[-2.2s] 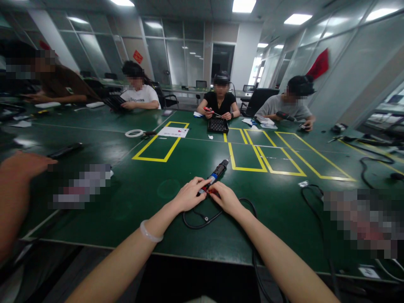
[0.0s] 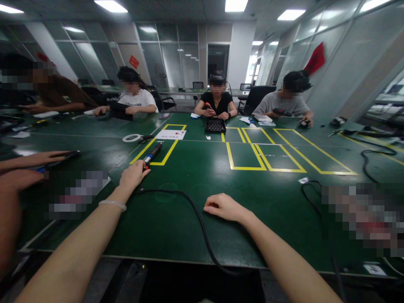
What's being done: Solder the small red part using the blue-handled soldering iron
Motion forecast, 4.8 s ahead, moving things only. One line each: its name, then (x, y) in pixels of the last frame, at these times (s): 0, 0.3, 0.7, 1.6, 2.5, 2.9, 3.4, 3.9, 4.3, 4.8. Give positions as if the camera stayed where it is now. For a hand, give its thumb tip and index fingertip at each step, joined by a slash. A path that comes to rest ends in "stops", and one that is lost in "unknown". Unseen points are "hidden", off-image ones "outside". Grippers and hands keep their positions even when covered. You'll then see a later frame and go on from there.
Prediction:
blue and black corded soldering iron: (150, 157) (149, 157) (151, 158) (152, 155) (185, 171) (205, 176) (209, 177) (209, 176) (210, 175) (193, 170)
small red part: (146, 167) (167, 172) (193, 177) (213, 189) (211, 186) (207, 190) (206, 192) (205, 192) (210, 191) hidden
left hand: (149, 170)/(145, 167) (147, 164)/(144, 166) (194, 171)/(197, 169) (158, 165)/(149, 157) (181, 186)/(181, 172) (199, 195)/(200, 178) (203, 197)/(204, 180) (203, 197)/(205, 180) (205, 193)/(208, 177) (188, 184)/(190, 170)
right hand: (205, 210)/(207, 212) (206, 209)/(207, 211) (209, 198)/(208, 200) (214, 189)/(216, 187) (214, 187)/(216, 186) (209, 194)/(209, 193) (205, 196)/(205, 194) (207, 194)/(204, 195) (208, 194)/(204, 192) (216, 194)/(216, 197)

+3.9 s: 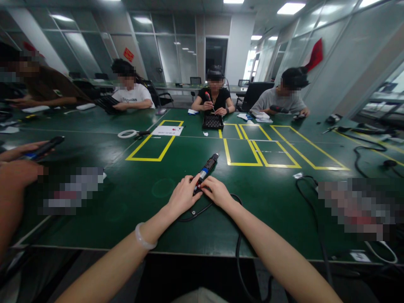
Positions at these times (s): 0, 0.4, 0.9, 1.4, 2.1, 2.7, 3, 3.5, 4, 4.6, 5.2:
blue and black corded soldering iron: (205, 171) (206, 170) (189, 165) (152, 157) (139, 154) (136, 156) (136, 155) (137, 155) (138, 155) (139, 156) (173, 164)
small red part: (201, 187) (207, 186) hidden hidden (132, 166) hidden hidden hidden hidden hidden hidden
left hand: (200, 192)/(201, 175) (201, 187)/(204, 172) (185, 179)/(187, 166) (149, 169)/(147, 159) (136, 167)/(129, 162) (135, 165)/(128, 165) (135, 165)/(126, 165) (133, 164)/(125, 165) (133, 164)/(125, 165) (134, 163)/(128, 165) (168, 174)/(165, 173)
right hand: (203, 189)/(200, 190) (205, 188)/(200, 187) (212, 189)/(212, 192) (199, 211)/(196, 213) (198, 208)/(197, 210) (198, 208)/(196, 209) (198, 208)/(196, 209) (198, 208)/(196, 208) (198, 208)/(196, 208) (198, 207)/(195, 208) (205, 192)/(205, 193)

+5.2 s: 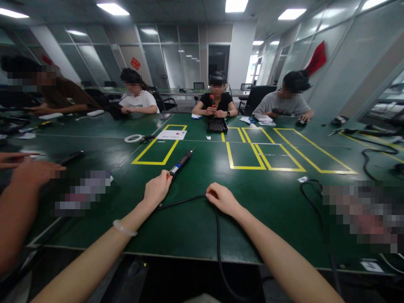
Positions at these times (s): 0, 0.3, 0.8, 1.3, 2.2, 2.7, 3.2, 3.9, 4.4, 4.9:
blue and black corded soldering iron: (177, 167) (195, 172) (197, 173) (197, 173) (204, 174) (205, 176) (206, 176) (205, 176) (192, 168) (157, 159)
left hand: (172, 177)/(169, 176) (191, 184)/(188, 183) (206, 190)/(210, 185) (207, 194)/(209, 189) (198, 194)/(203, 184) (200, 197)/(205, 186) (200, 198)/(206, 187) (202, 196)/(206, 187) (186, 181)/(192, 175) (153, 170)/(155, 165)

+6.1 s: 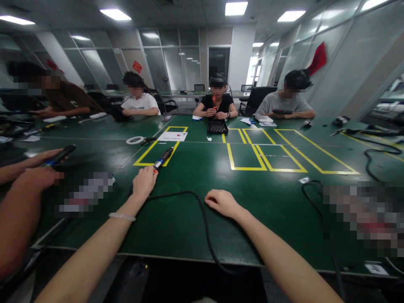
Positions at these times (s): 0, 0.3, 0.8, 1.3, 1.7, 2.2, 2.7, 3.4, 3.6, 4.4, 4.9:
blue and black corded soldering iron: (160, 162) (173, 165) (201, 173) (205, 175) (203, 175) (209, 179) (210, 179) (200, 173) (179, 168) (150, 160) (149, 160)
small red part: (156, 172) (170, 175) (183, 180) (198, 184) (210, 188) (207, 193) hidden hidden hidden hidden hidden
left hand: (157, 173)/(155, 172) (169, 177)/(167, 175) (201, 188)/(202, 187) (210, 195)/(213, 191) (202, 193)/(199, 179) (204, 198)/(206, 182) (209, 196)/(207, 181) (194, 186)/(192, 173) (173, 180)/(170, 168) (149, 171)/(144, 165) (149, 168)/(144, 168)
right hand: (207, 201)/(206, 203) (209, 195)/(211, 200) (212, 193)/(212, 191) (210, 194)/(210, 190) (212, 190)/(213, 189) (210, 194)/(210, 195) (208, 193)/(207, 196) (216, 190)/(216, 193) stops

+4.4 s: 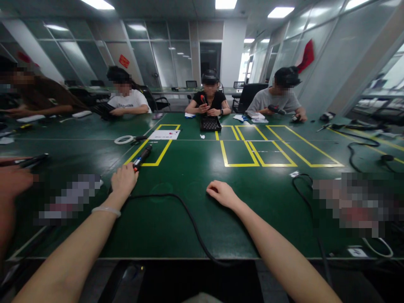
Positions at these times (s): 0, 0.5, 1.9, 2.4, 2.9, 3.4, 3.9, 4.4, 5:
small red part: hidden hidden hidden hidden hidden (202, 181) (206, 190) (205, 190) (204, 193)
left hand: (138, 172)/(133, 166) (138, 169)/(133, 169) (134, 168)/(126, 170) (134, 167)/(127, 170) (134, 166)/(129, 165) (203, 180)/(207, 172) (208, 192)/(211, 176) (183, 200)/(178, 203) (160, 242)/(155, 244)

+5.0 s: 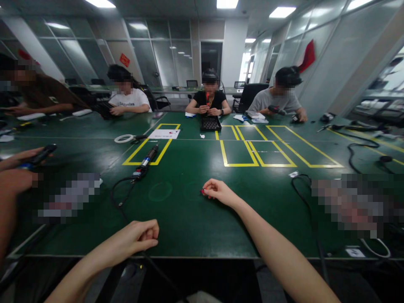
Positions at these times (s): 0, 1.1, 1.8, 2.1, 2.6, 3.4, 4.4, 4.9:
blue and black corded soldering iron: (145, 163) (168, 167) (202, 177) (202, 176) (203, 177) (205, 171) (134, 164) (135, 165)
small red part: (203, 192) (201, 188) (204, 192) (203, 190) (202, 189) hidden (132, 176) (162, 182)
left hand: (159, 241)/(154, 243) (169, 182)/(166, 169) (199, 195)/(201, 179) (199, 195)/(201, 179) (203, 194)/(202, 178) (200, 189)/(203, 173) (136, 178)/(133, 168) (137, 174)/(134, 174)
right hand: (203, 192)/(205, 190) (203, 191)/(203, 188) (205, 193)/(206, 191) (206, 192)/(206, 191) (205, 189)/(204, 191) (213, 183)/(210, 184) (210, 187)/(208, 189) (209, 188)/(207, 189)

